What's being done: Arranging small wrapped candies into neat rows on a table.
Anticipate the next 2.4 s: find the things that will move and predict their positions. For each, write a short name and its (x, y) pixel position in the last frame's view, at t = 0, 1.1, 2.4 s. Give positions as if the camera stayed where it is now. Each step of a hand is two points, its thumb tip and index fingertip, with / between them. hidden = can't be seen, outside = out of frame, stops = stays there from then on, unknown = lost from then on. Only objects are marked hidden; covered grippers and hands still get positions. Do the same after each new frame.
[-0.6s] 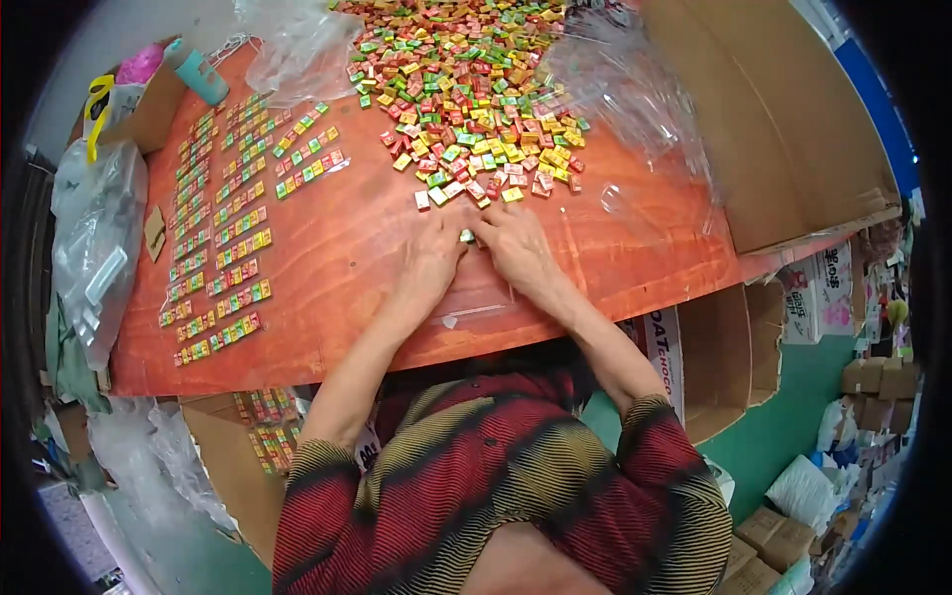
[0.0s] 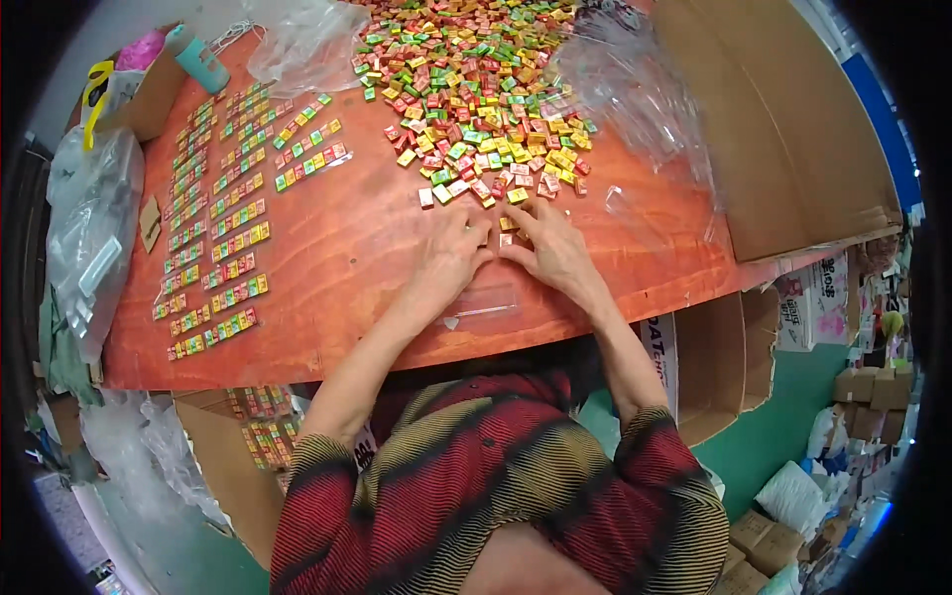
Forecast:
yellow wrapped candy: (506, 223) (489, 236) (467, 243)
left hand: (487, 257)/(491, 223) (491, 262)/(486, 221) (468, 258)/(469, 232)
right hand: (511, 247)/(511, 208) (513, 252)/(522, 212) (505, 199)/(509, 179)

